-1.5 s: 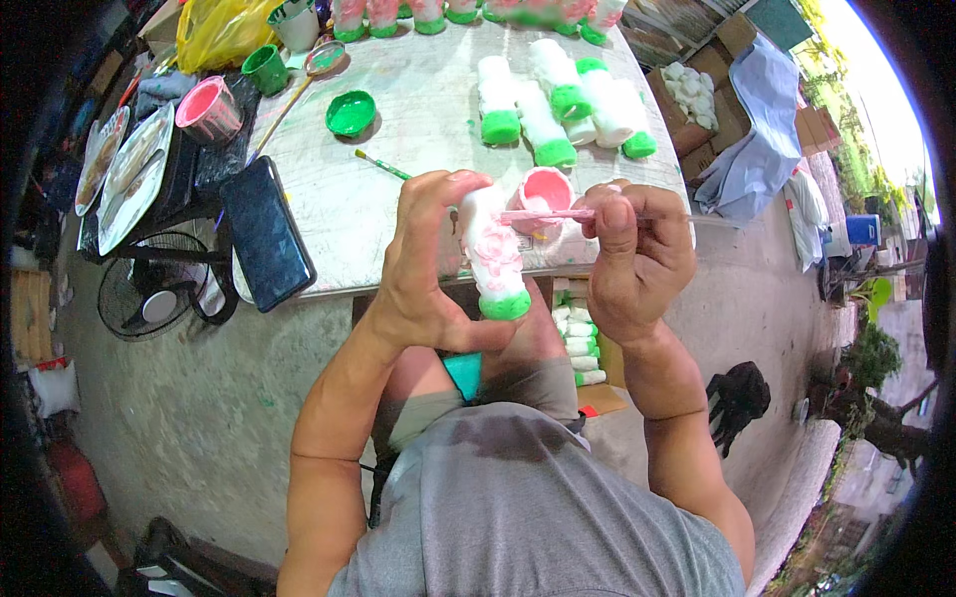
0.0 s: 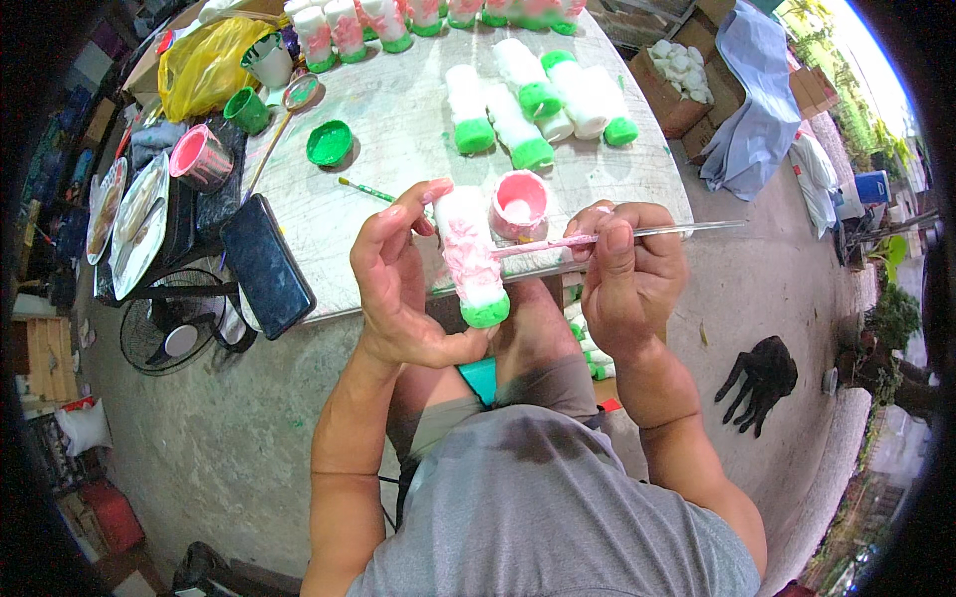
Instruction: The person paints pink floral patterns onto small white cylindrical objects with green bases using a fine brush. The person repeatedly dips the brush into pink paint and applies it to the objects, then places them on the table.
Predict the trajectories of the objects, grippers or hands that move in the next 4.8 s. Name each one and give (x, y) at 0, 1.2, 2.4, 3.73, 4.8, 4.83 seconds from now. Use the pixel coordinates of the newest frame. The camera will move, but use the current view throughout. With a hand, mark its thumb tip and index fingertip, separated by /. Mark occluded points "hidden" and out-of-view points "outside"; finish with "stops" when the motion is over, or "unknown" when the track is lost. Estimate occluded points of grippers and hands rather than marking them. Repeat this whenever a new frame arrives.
white candle with green base and pink flowers: (472, 258) (464, 254) (496, 313) (512, 249) (439, 11) (431, 9)
fine pink paintbrush with clear handle: (612, 237) (618, 249) (544, 263) (581, 242) (479, 9) (473, 6)
left hand: (489, 319)/(395, 205) (480, 321)/(384, 201) (493, 374)/(398, 253) (480, 295)/(514, 299) (430, 350)/(445, 323) (422, 332)/(433, 305)
right hand: (613, 227)/(604, 225) (626, 246)/(617, 237) (509, 388)/(508, 274) (555, 252)/(547, 214) outside outside

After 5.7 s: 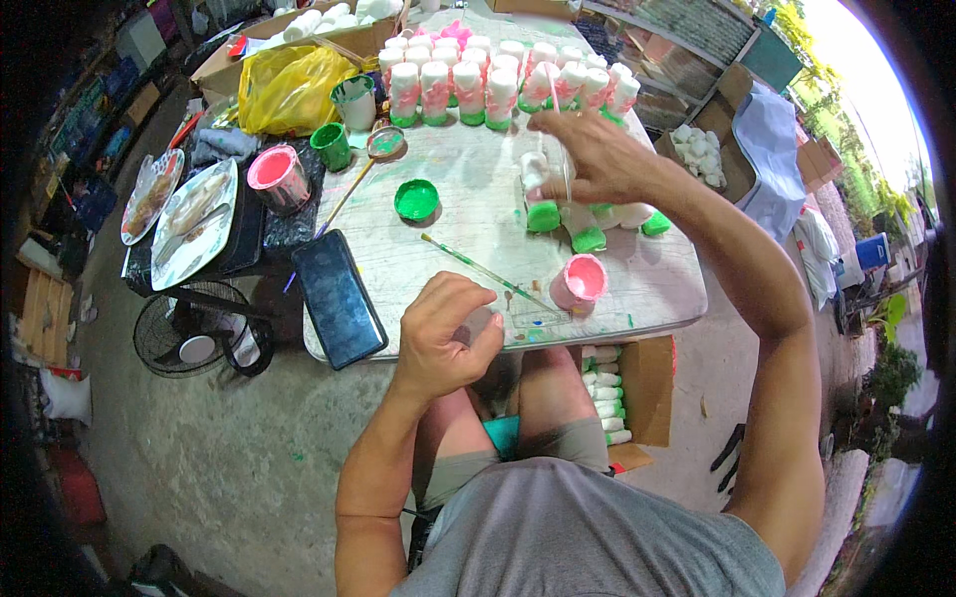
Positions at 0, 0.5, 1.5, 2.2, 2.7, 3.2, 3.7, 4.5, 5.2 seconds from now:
white candle with green base: (538, 193) (540, 174) (592, 303) (536, 307) (544, 311) (545, 313) (544, 312) (559, 331) (558, 326)
fine pink paintbrush with clear handle: (560, 131) (571, 138) (666, 259) (700, 281) (647, 262) (646, 253) (672, 278) (679, 357) (666, 338)
left hand: (492, 317)/(488, 296) (504, 307)/(481, 251) (576, 371)/(582, 209) (535, 362)/(494, 239) (550, 371)/(506, 244) (551, 367)/(516, 247) (550, 368)/(516, 246) (565, 380)/(535, 279) (575, 389)/(518, 281)
right hand: (538, 184)/(538, 126) (556, 220)/(538, 116) (604, 365)/(631, 208) (681, 293)/(669, 263) (624, 272)/(626, 260) (649, 252)/(641, 253) (677, 280)/(668, 271) (683, 364)/(673, 348) (664, 337)/(658, 329)

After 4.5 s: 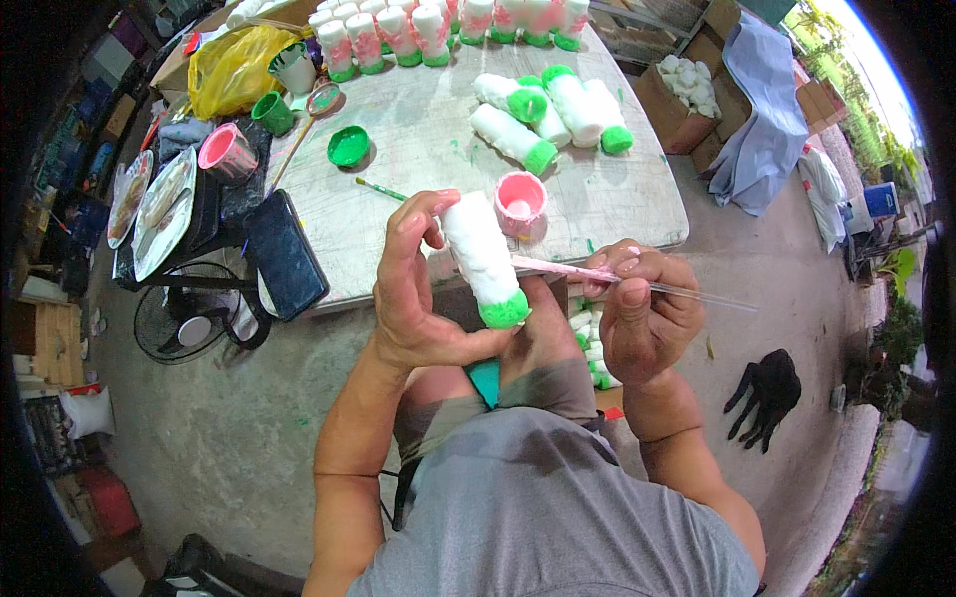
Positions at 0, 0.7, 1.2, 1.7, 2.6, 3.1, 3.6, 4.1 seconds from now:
fine pink paintbrush with clear handle: (627, 281) (612, 260) (609, 246) (607, 250) (610, 239) (614, 247) (585, 322) (610, 233)
left hand: (509, 315)/(428, 202) (519, 324)/(410, 207) (517, 325)/(410, 204) (512, 320)/(427, 217) (514, 331)/(430, 229) (514, 330)/(433, 223) (506, 319)/(450, 216) (509, 324)/(461, 225)
right hand: (630, 288)/(620, 271) (609, 258)/(604, 250) (608, 245)/(602, 239) (590, 259)/(599, 245) (607, 231)/(597, 228) (611, 237)/(605, 234) (548, 310)/(551, 293) (592, 238)/(594, 228)

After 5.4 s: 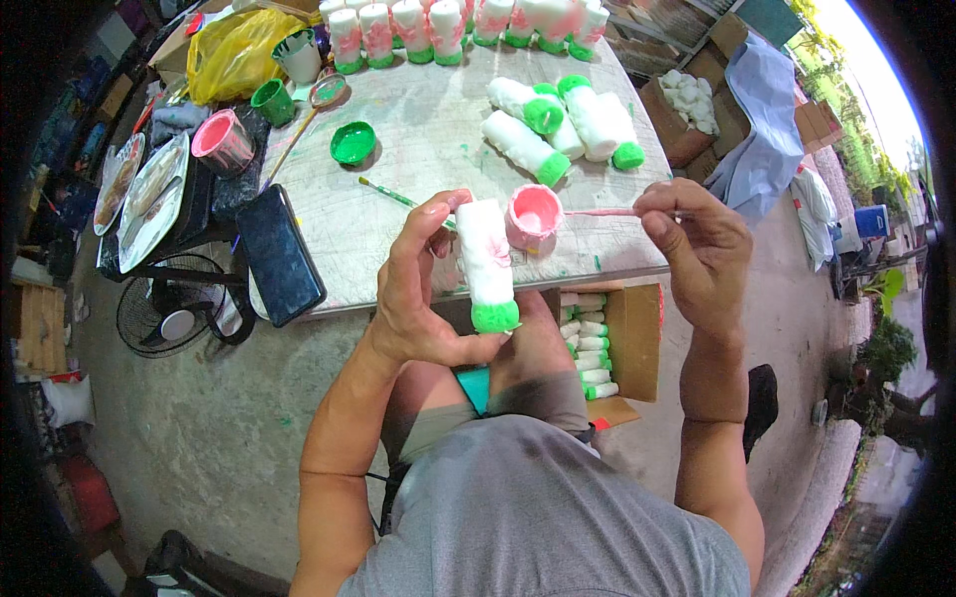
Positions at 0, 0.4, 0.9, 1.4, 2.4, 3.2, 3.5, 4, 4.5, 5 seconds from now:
white candle with green base: (487, 266) (487, 274) (489, 281) (488, 283) (489, 287) (489, 271) stops
fine pink paintbrush with clear handle: (650, 213) (634, 211) (609, 211) (612, 206) (622, 238) (552, 361) (582, 280) (598, 263) (607, 312) (595, 330)
left hand: (501, 327)/(442, 202) (502, 330)/(453, 206) (499, 338)/(458, 213) (496, 343)/(457, 218) (494, 349)/(459, 224) (516, 325)/(460, 227) (516, 328)/(460, 226) (512, 327)/(453, 221) stops
right hand: (641, 218)/(638, 208) (624, 211)/(616, 198) (587, 217)/(581, 212) (583, 212)/(580, 205) (580, 246)/(583, 231) (524, 342)/(538, 325) (578, 279)/(584, 268) (587, 271)/(591, 260) (568, 303)/(580, 303) (556, 321)/(568, 319)

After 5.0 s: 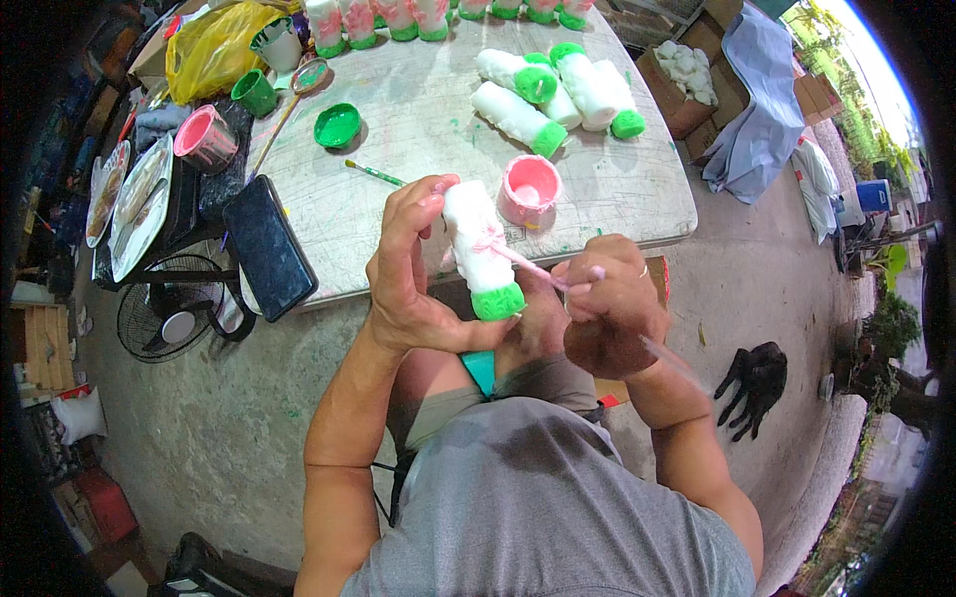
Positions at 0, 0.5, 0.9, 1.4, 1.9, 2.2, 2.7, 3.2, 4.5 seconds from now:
fine pink paintbrush with clear handle: (600, 309) (610, 222) (604, 226) (610, 231) (612, 223) (599, 221) (602, 222) (607, 207) (610, 228)
left hand: (509, 305)/(439, 197) (511, 313)/(436, 194) (512, 314)/(436, 193) (508, 314)/(433, 194) (504, 320)/(427, 202) (501, 326)/(422, 207) (497, 331)/(416, 211) (496, 337)/(421, 218) (509, 301)/(440, 199)
right hand: (558, 300)/(572, 299) (605, 217)/(595, 214) (595, 219)/(588, 217) (600, 223)/(593, 218) (607, 217)/(599, 213) (604, 214)/(594, 211) (605, 211)/(593, 211) (606, 199)/(595, 195) (604, 223)/(600, 215)

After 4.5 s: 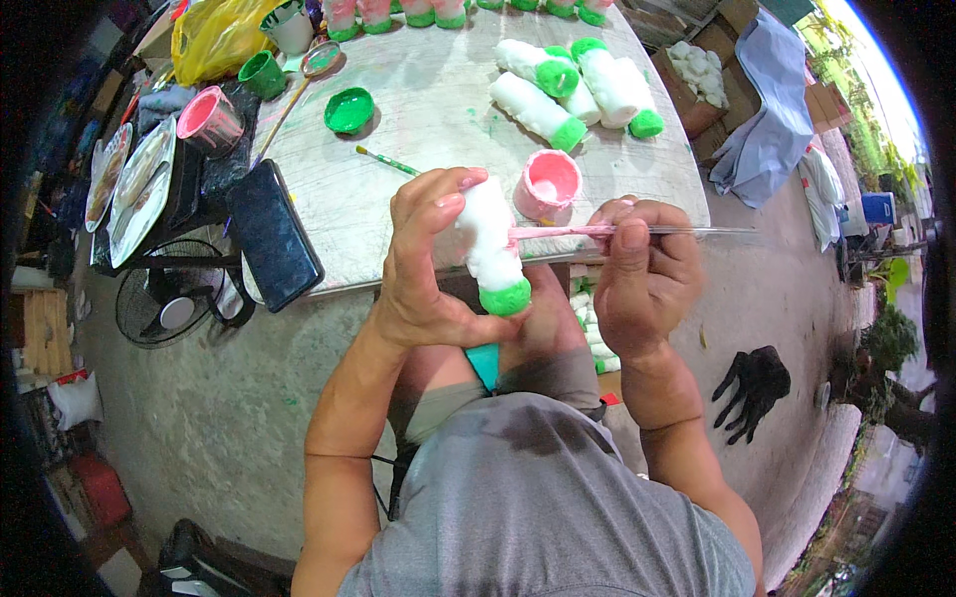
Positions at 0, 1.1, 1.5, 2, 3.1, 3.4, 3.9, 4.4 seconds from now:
fine pink paintbrush with clear handle: (632, 230) (630, 240) (618, 265) (610, 268) (636, 238) (647, 238) (699, 210) (602, 155)
left hand: (522, 297)/(463, 190) (524, 290)/(470, 196) (519, 284)/(479, 207) (523, 287)/(479, 210) (543, 293)/(451, 181) (540, 283)/(457, 182) (525, 285)/(440, 178) (525, 289)/(447, 182)
right hand: (627, 224)/(622, 215) (604, 238)/(612, 226) (583, 258)/(596, 253) (587, 258)/(598, 255) (628, 232)/(623, 224) (636, 231)/(637, 222) (684, 201)/(681, 197) (575, 175)/(583, 164)

